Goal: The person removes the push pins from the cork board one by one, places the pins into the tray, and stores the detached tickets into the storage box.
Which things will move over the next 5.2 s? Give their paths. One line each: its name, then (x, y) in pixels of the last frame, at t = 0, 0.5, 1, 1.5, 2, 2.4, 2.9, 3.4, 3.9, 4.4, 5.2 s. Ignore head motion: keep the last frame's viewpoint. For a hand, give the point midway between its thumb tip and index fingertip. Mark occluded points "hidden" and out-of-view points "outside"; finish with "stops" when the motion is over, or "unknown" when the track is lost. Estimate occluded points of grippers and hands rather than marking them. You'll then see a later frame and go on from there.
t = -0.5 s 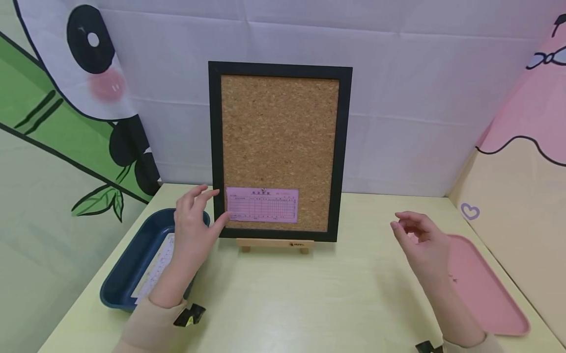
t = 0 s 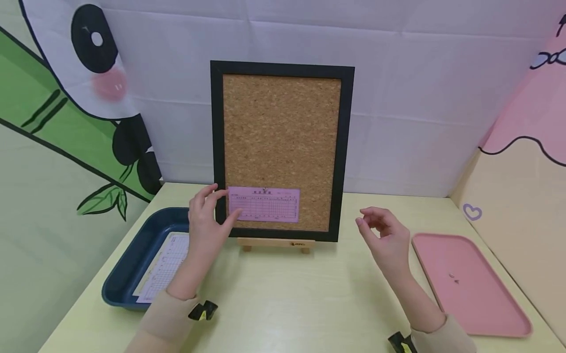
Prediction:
right hand: (352, 217) (315, 214) (285, 205) (269, 194) (261, 189) stops

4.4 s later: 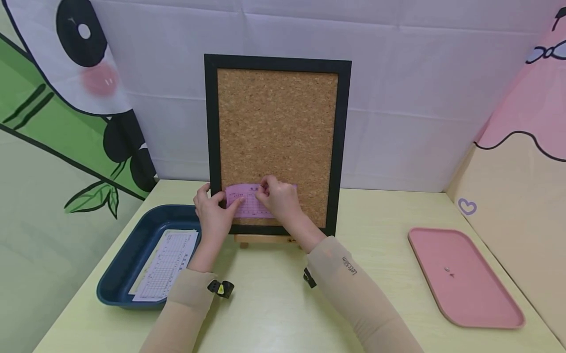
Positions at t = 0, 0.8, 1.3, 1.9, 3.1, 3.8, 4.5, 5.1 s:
pink paper ticket: (260, 202) (260, 202) (260, 201) (260, 200) (249, 201) (241, 203) (224, 205) (196, 205)
small push pin: hidden hidden hidden (265, 189) (301, 184) (357, 188) (413, 196) (455, 206)
left hand: (230, 200) (230, 199) (231, 199) (230, 200) (220, 201) (212, 202) (192, 203) (158, 203)
right hand: (256, 186) (255, 186) (256, 187) (260, 188) (296, 183) (352, 190) (410, 199) (451, 210)

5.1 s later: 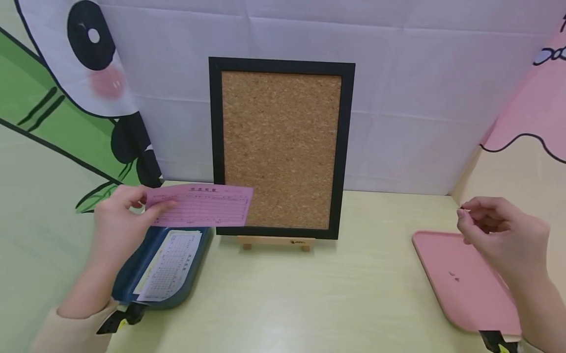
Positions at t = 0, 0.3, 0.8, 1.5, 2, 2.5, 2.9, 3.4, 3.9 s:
pink paper ticket: (200, 205) (182, 206) (161, 210) (153, 229) (154, 246) (160, 257) (168, 260) (170, 264) (170, 265)
small push pin: (460, 209) (476, 217) (499, 226) (499, 244) (481, 258) (470, 264) (466, 268) (463, 271) (457, 272)
left hand: (162, 203) (141, 207) (121, 202) (125, 210) (133, 223) (150, 234) (163, 237) (172, 239) (179, 240)
right hand: (456, 213) (471, 219) (492, 231) (489, 247) (471, 261) (460, 266) (455, 268) (453, 270) (446, 272)

